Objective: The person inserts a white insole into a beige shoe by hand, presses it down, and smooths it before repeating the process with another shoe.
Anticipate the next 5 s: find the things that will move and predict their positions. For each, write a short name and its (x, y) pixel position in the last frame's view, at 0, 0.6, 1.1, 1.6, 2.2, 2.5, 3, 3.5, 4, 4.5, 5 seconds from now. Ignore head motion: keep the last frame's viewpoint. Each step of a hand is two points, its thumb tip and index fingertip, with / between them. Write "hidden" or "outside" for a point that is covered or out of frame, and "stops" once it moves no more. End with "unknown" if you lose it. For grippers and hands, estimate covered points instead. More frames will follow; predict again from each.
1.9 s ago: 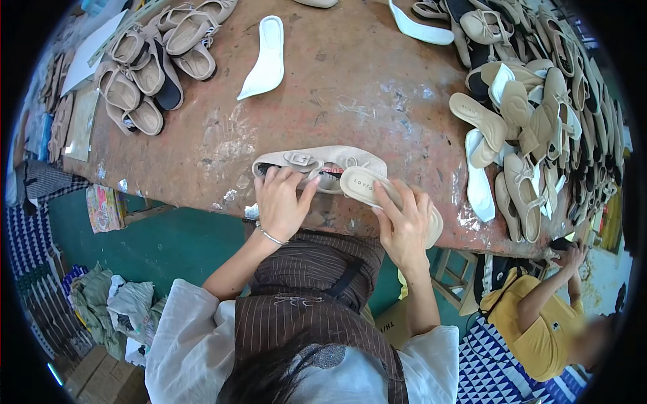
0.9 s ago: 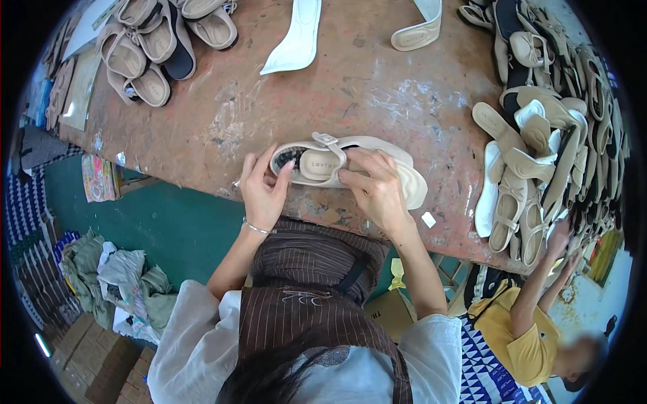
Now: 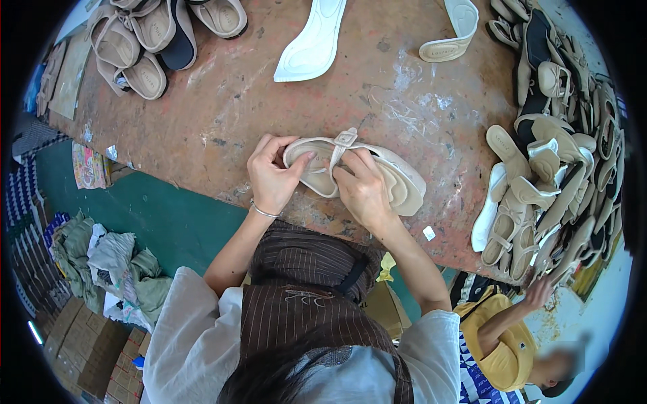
beige strap shoe with bow: (354, 166) (355, 152) (366, 159) (375, 152) (378, 153) (378, 149) (376, 152) (373, 147) (359, 130) outside outside
beige and white insole: (354, 172) (360, 165) (376, 166) (376, 186) (376, 178) (375, 169) (376, 163) (373, 149) (368, 132) hidden hidden
beige and white insole: (455, 35) (455, 35) (455, 35) (455, 35) (455, 35) (455, 35) (455, 35) (455, 35) (455, 35) (466, 75) (446, 194)
left hand: (310, 153)/(298, 140) (296, 137)/(293, 139) (347, 227)/(345, 218) (352, 231)/(360, 203) (353, 231)/(360, 204) (355, 228)/(361, 205) (354, 231)/(360, 208) (352, 230)/(357, 206) (340, 192)/(341, 176) outside (531, 83)/(549, 88)
right hand: (338, 175)/(331, 167) (341, 180)/(326, 165) (425, 139)/(454, 119) (371, 211)/(375, 180) (367, 197)/(368, 167) (360, 175)/(376, 147) (354, 184)/(383, 159) (355, 161)/(377, 150) (424, 148)/(417, 123) (453, 83)/(458, 77) (456, 182)/(449, 163)

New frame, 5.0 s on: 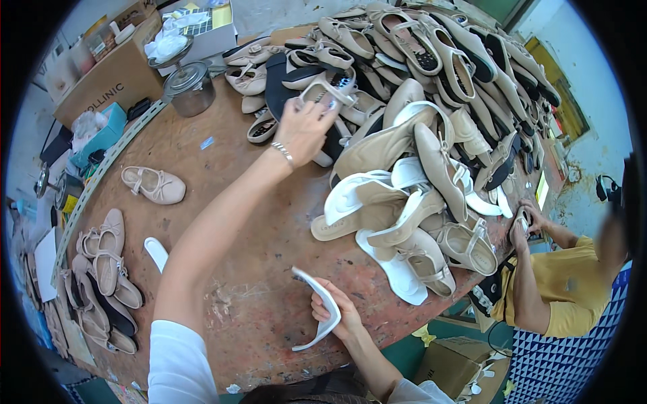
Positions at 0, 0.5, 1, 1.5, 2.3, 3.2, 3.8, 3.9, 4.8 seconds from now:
beige and white insole: (326, 308) (318, 302) (308, 302) (372, 323) (299, 356) (280, 352) (279, 345) (269, 334) (272, 323)
beige strap shoe with bow: (326, 97) (227, 156) (214, 176) stops
beige strap shoe with bow: (409, 42) (409, 42) (404, 34) (273, 304) (260, 367) (255, 368) (257, 367) (250, 361) (253, 343)
left hand: (314, 134)/(329, 112) (235, 159)/(237, 148) (434, 62)/(423, 60) (214, 339)/(206, 324) (250, 369)/(219, 350) (240, 355)/(229, 350) (228, 350)/(228, 353) (235, 359)/(233, 362) (292, 379)/(288, 363)
right hand: (329, 290)/(314, 281) (329, 292)/(306, 285) (330, 278)/(295, 282) (392, 309)/(364, 305) (296, 369)/(281, 366) (267, 368)/(254, 361) (276, 369)/(265, 361) (279, 351)/(269, 342) (267, 338)/(258, 321)

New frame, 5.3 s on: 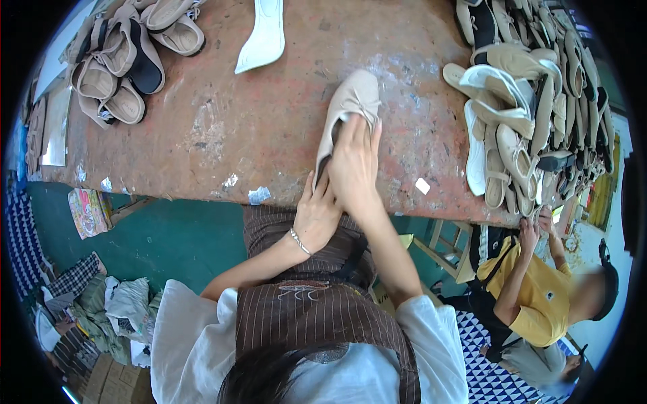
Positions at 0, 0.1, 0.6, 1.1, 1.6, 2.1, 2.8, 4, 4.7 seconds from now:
beige and white insole: (346, 131) (347, 138) (340, 125) (333, 112) hidden hidden hidden hidden hidden
beige strap shoe with bow: (348, 123) (347, 128) (343, 123) (331, 109) (111, 37) (122, 16) (122, 16) (122, 16) hidden
pair of beige strap shoes: hidden hidden hidden (522, 176) (509, 165) (571, 201) outside (167, 14) (167, 14)
pair of beige strap shoes: hidden hidden hidden hidden hidden hidden (537, 193) (563, 63) outside
beige and white insole: (265, 35) (265, 35) (265, 35) (265, 35) (265, 35) (265, 35) (265, 35) (265, 35) (289, 54)
left hand: (339, 207)/(343, 180) (340, 208)/(346, 180) (333, 200)/(340, 181) (330, 153)/(329, 134) (133, 45)/(117, 29) (275, 74)/(278, 38) (182, 22)/(156, 2) (232, 155)/(198, 133) (217, 156)/(194, 143)
right hand: (340, 146)/(349, 121) (337, 161)/(351, 129) (327, 128)/(334, 114) (385, 158)/(386, 129) (506, 194)/(518, 185) (569, 239)/(576, 238) (485, 146)/(494, 138) (572, 92)/(571, 94) (279, 82)/(284, 61)

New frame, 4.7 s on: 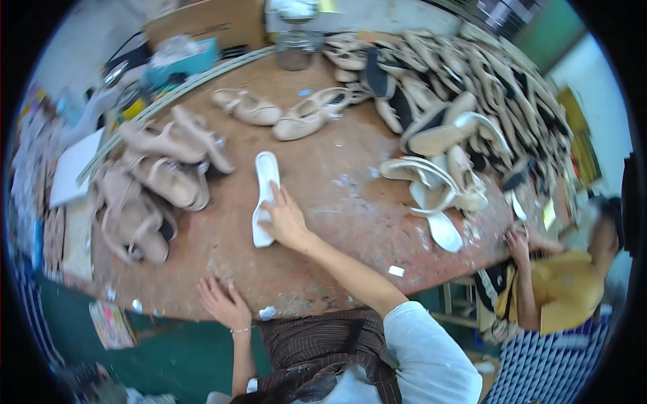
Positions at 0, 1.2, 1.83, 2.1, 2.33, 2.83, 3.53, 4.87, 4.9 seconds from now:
beige and white insole: (267, 199) (400, 246) (401, 260) (356, 266) (344, 265) (302, 263) (297, 265) (298, 277) (306, 279)
beige strap shoe with bow: hidden (423, 118) (303, 264) (302, 265) (301, 264) (302, 265) (303, 265) (307, 245) (312, 243)
left hand: (231, 285)/(210, 276) (406, 124)/(400, 123) (269, 287)/(268, 284) (300, 281)/(293, 283) (304, 288)/(299, 284) (274, 287)/(252, 276) (275, 285)/(257, 276) (336, 300)/(331, 276) (338, 297)/(332, 273)
right hand: (265, 222)/(265, 205) (395, 253)/(390, 238) (416, 252)/(401, 241) (368, 274)/(360, 257) (354, 277)/(341, 265) (311, 278)/(300, 272) (300, 280)/(291, 278) (313, 283)/(306, 260) (315, 286)/(307, 265)

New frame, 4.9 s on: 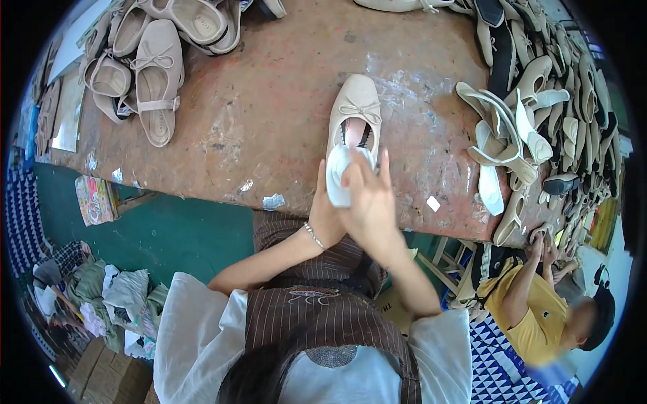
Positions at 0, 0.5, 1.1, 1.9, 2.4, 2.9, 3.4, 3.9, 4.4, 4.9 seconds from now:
beige and white insole: (346, 174) (354, 137) (357, 132) (227, 101) (156, 95) stops
beige strap shoe with bow: (354, 129) (354, 130) (352, 132) (173, 6) (158, 82) stops
beige and white insole: hidden hidden hidden (507, 162) (506, 183) (480, 212) (449, 207) (365, 179) (334, 171) (330, 168)
beige strap shoe with bow: hidden hidden (532, 82) (532, 82) (532, 82) (511, 25) (348, 163) (329, 169) (327, 166) (325, 164)
left hand: (359, 205)/(365, 174) (353, 210)/(356, 184) (348, 210)/(348, 191) (180, 66)/(176, 49) (490, 88)/(500, 71) (490, 6)/outside (292, 141)/(309, 124) (286, 177)/(261, 149) (286, 187)/(267, 149) (292, 184)/(270, 153)
right hand: (342, 184)/(343, 154) (352, 154)/(351, 131) (345, 134)/(349, 123) (498, 177)/(497, 171) (493, 171)/(494, 164) (492, 199)/(483, 181) (464, 206)/(442, 188) (352, 195)/(343, 178) (317, 182)/(306, 173) (318, 180)/(305, 174)

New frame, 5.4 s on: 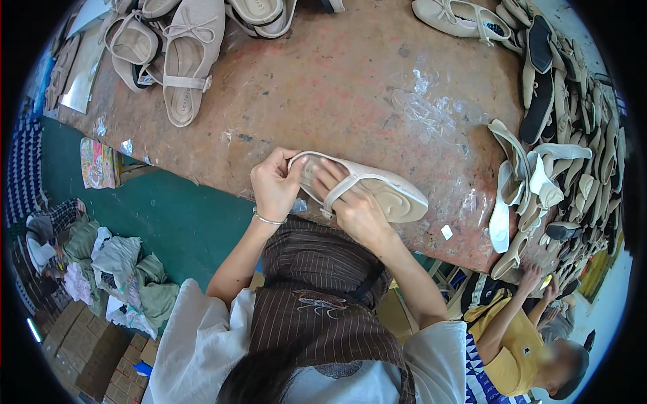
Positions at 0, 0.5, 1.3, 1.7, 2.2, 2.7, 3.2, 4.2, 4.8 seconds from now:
beige and white insole: (362, 190) (366, 175) (379, 161) (387, 155) (380, 165) (382, 157) (427, 99) (427, 99) hidden
beige strap shoe with bow: (357, 185) (363, 176) (391, 161) (390, 156) (387, 158) (393, 153) (436, 100) (436, 100) outside
pair of beige strap shoes: hidden hidden hidden hidden outside outside outside (394, 34) outside
left hand: (303, 159)/(298, 158) (301, 160)/(298, 164) (355, 231)/(362, 206) (357, 229)/(367, 206) (354, 232)/(362, 210) (373, 208)/(377, 184) (396, 77)/(404, 60) (394, 70)/(403, 59) outside
right hand: (333, 200)/(319, 180) (365, 194)/(365, 177) (379, 168)/(387, 142) (375, 161)/(384, 140) (361, 177)/(386, 150) (374, 180)/(377, 152) (424, 206)/(436, 190) (421, 204)/(433, 186) (419, 205)/(435, 187)

